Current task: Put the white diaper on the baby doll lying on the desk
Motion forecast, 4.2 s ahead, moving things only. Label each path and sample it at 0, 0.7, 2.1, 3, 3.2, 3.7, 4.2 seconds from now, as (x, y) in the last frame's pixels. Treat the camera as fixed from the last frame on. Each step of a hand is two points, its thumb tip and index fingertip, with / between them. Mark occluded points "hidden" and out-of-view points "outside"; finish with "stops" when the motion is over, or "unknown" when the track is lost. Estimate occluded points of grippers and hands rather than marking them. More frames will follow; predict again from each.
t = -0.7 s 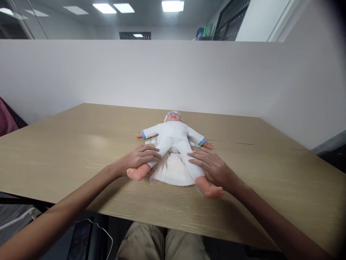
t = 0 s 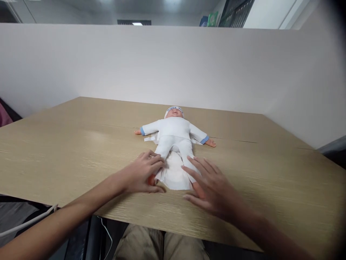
white diaper: (175, 170) (175, 139) (171, 144) (174, 143) (174, 143) (170, 144) hidden
left hand: (162, 185)/(167, 169) (170, 120)/(167, 127) (165, 126)/(162, 135) (165, 125)/(161, 136) (165, 125)/(160, 136) (165, 126)/(157, 134) (186, 129)/(184, 128)
right hand: (187, 187)/(184, 167) (187, 127)/(187, 133) (189, 143)/(183, 134) (196, 152)/(199, 149) (195, 152)/(201, 150) unknown

